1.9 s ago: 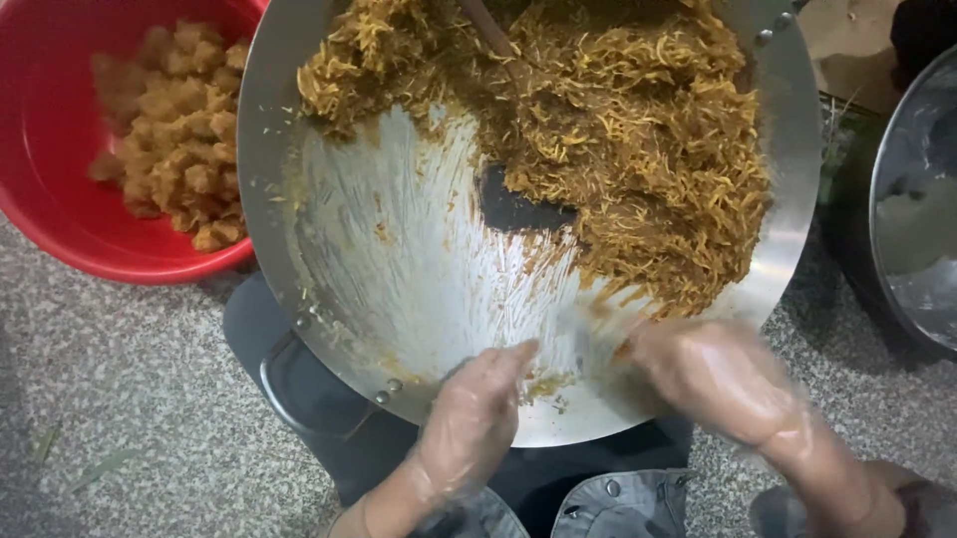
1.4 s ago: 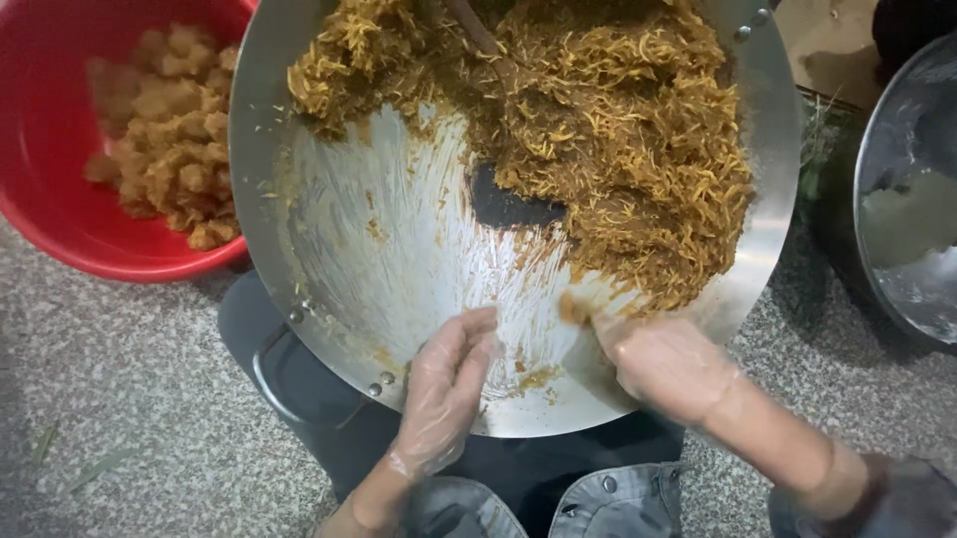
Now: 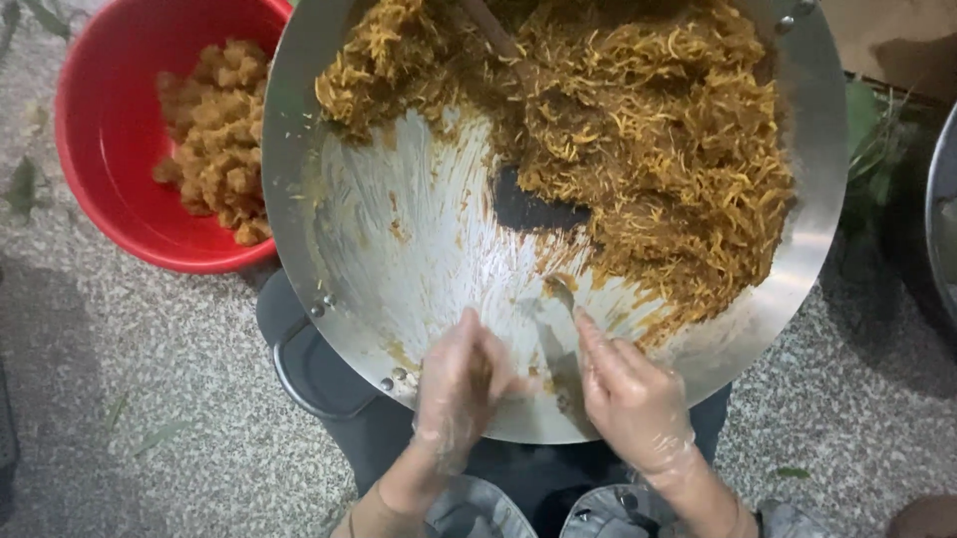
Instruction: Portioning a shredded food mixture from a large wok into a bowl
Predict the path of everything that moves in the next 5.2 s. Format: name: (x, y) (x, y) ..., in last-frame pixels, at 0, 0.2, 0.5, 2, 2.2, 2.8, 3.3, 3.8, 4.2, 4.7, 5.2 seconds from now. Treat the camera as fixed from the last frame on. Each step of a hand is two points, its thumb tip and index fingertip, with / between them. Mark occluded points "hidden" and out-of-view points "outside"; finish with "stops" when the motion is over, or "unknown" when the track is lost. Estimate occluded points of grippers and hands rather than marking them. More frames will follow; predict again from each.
small metal spoon: (570, 302) (564, 302) (560, 304) (623, 287) (597, 331) (555, 355) (567, 308) (520, 334) (562, 301) (559, 298) (651, 262)
shredded food portion: (481, 363) (480, 355) (478, 340) hidden hidden hidden hidden hidden hidden hidden hidden
shredded food portion: hidden hidden hidden hidden (571, 322) (526, 342) (494, 317) (497, 321) hidden hidden hidden
left hand: (488, 321)/(486, 359) (476, 313)/(461, 401) (477, 308)/(496, 307) (207, 170)/(204, 148) (210, 173)/(210, 149) (495, 330)/(518, 304) (466, 293)/(506, 305) (497, 323)/(505, 287) (462, 288)/(457, 360) (477, 301)/(490, 359) (160, 173)/(181, 158)
right hand: (588, 354)/(576, 319) (588, 353)/(576, 311) (584, 353)/(571, 316) (654, 323)/(634, 279) (647, 335)/(597, 304) (583, 391)/(565, 355) (589, 355)/(580, 319) (548, 372)/(530, 334) (579, 348)/(575, 316) (578, 347)/(570, 313) (659, 308)/(663, 257)

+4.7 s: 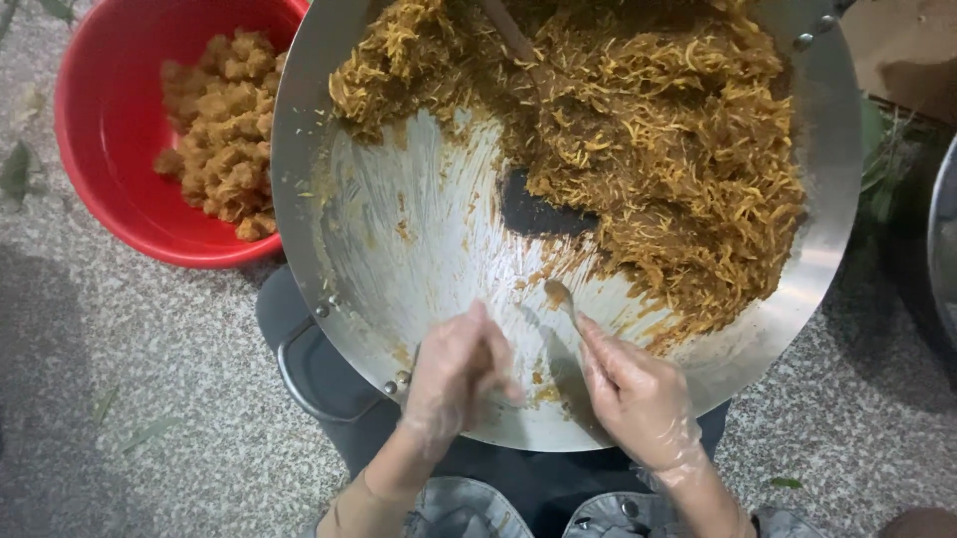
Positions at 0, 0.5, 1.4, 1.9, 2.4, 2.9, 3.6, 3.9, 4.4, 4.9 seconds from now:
small metal spoon: (568, 306) (660, 273) (550, 297) (586, 291) (678, 297) (565, 381) (588, 289) stops
shredded food portion: hidden hidden hidden hidden (669, 281) (530, 366) (522, 325) (519, 361) (502, 349) (518, 327)
left hand: (490, 309)/(502, 368) (176, 171)/(194, 155) (459, 320)/(456, 287) (458, 319)/(454, 286) (460, 319)/(458, 288) (546, 365)/(551, 330) (549, 341)/(540, 306) (539, 316)/(538, 359) (515, 302)/(533, 298) (494, 302)/(533, 302)
right hand: (586, 357)/(579, 322) (667, 319)/(672, 268) (569, 303)/(542, 265) (623, 309)/(595, 277) (689, 328)/(680, 286) (593, 405)/(560, 381) (610, 334)/(603, 300) (608, 335)/(598, 302) stops

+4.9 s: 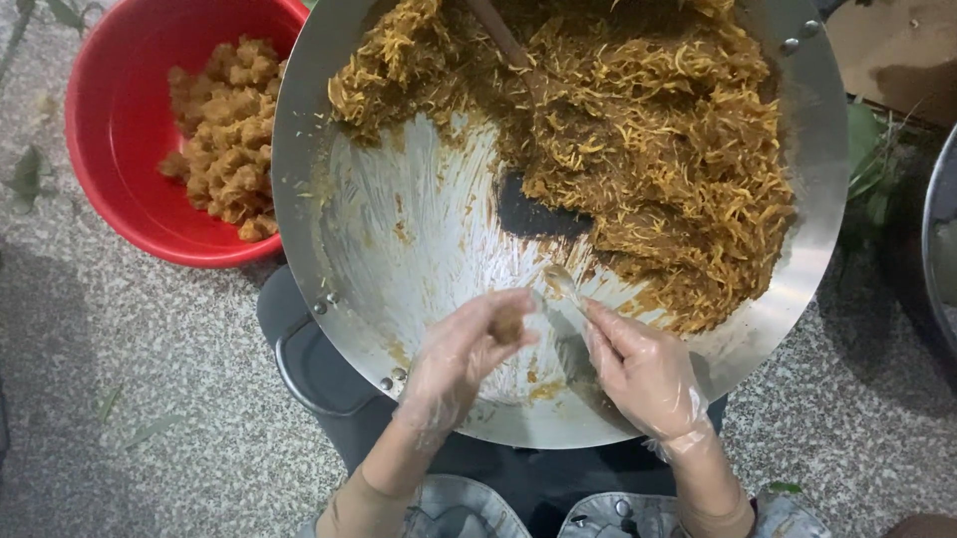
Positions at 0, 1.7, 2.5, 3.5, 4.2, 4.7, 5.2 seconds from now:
small metal spoon: (571, 293) (489, 156) hidden (572, 276) (571, 269) (574, 270) (556, 265)
left hand: (483, 300)/(522, 301) (104, 152)/(154, 145) (373, 263)/(307, 203) (452, 253)/(470, 296) (431, 224)/(442, 312) (473, 245)/(500, 242) (357, 286)/(393, 312)
right hand: (597, 331)/(582, 307) (498, 163)/(511, 187) (520, 156)/(493, 125) (602, 325)/(592, 293) (585, 311)/(582, 278) (591, 311)/(585, 282) (575, 304)/(556, 269)

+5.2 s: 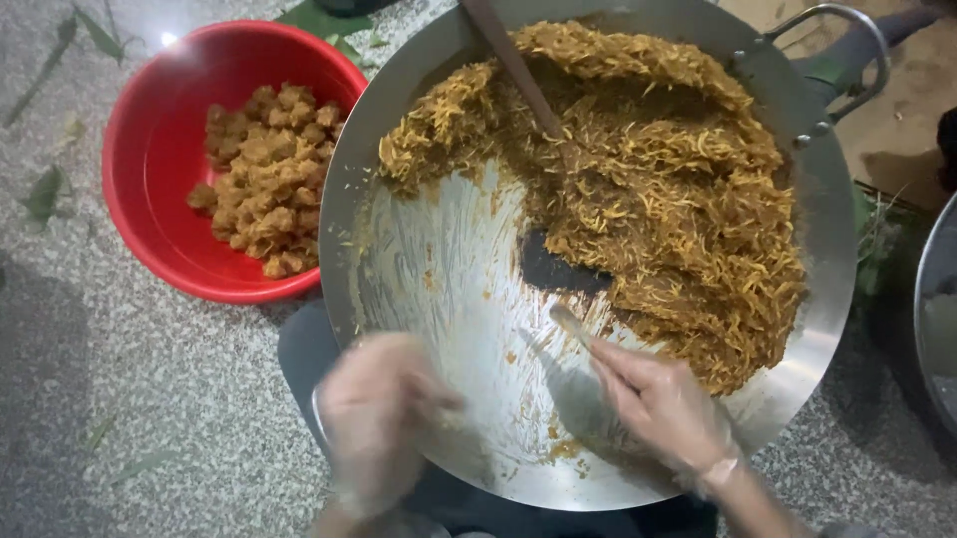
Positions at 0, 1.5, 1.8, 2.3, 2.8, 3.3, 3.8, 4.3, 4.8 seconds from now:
small metal spoon: (577, 330) (573, 352) (586, 342) (586, 337) (520, 267) (442, 186) (516, 406) (504, 252) (446, 235)
shredded food portion: hidden hidden (509, 377) (402, 329) (234, 254) hidden hidden hidden hidden
shredded food portion: hidden hidden hidden hidden hidden hidden (482, 408) (451, 379) (424, 354)
left hand: (408, 359)/(440, 385) (468, 340)/(467, 405) (501, 348)/(522, 336) (485, 337)/(491, 412) (218, 249)/(239, 214) (309, 303)/(296, 254) (507, 398)/(499, 359) (417, 328)/(439, 385) (403, 337)/(424, 321)
right hand: (596, 371)/(577, 335) (601, 397)/(589, 361) (604, 386)/(595, 351) (603, 384)/(597, 350) (560, 302)/(523, 269) (466, 231)/(456, 194) (543, 432)/(502, 415) (553, 287)/(499, 243) (491, 245)/(442, 227)

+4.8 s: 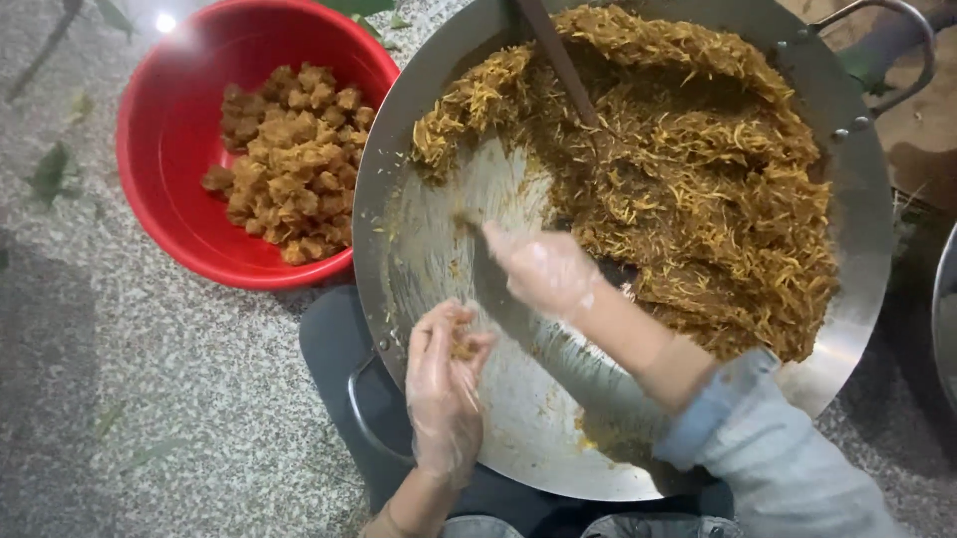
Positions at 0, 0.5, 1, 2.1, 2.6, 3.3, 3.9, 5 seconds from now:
small metal spoon: (478, 224) (497, 373) (630, 341) (637, 333) (632, 334) (477, 185) (491, 278) (606, 332)
shredded food portion: (462, 345) (485, 348) (509, 351) (551, 372) hidden hidden hidden hidden
shredded food portion: hidden hidden hidden hidden hidden hidden (474, 270) (526, 356)
left hand: (441, 327)/(461, 312) (426, 365)/(423, 334) (524, 344)/(532, 344) (549, 327)/(566, 381) (545, 327)/(541, 394) (319, 220)/(309, 175) (320, 268)/(312, 212) (537, 326)/(544, 306)
right hand: (524, 236)/(474, 215) (529, 382)/(496, 377) (666, 394)/(647, 361) (660, 378)/(648, 338) (653, 376)/(642, 336) (520, 239)/(489, 198) (510, 284)/(517, 284) (623, 377)/(611, 339)

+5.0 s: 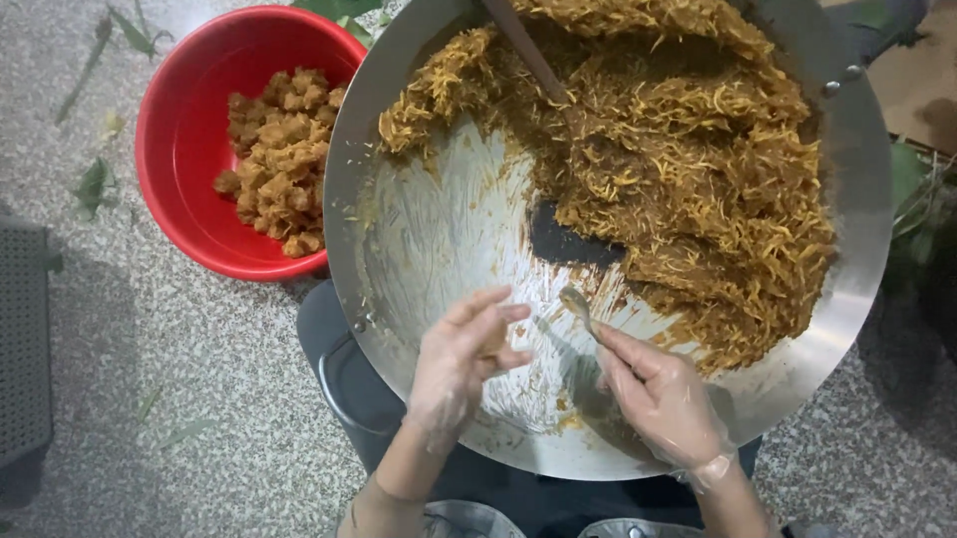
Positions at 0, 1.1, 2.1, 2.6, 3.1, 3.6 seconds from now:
small metal spoon: (585, 315) (498, 231) (417, 163) (479, 220) (473, 234) (525, 376)
loose clump of shredded food: hidden hidden hidden (439, 210) (450, 211) (467, 224)
left hand: (499, 309)/(512, 290) (220, 204)/(236, 201) (351, 242)/(309, 184) (334, 240)/(305, 185) (332, 239)/(304, 186) (457, 364)/(461, 316)
right hand: (602, 360)/(592, 322) (548, 272)/(497, 229) (451, 203)/(430, 170) (514, 256)/(502, 248) (496, 280)/(486, 245) (554, 394)/(547, 407)

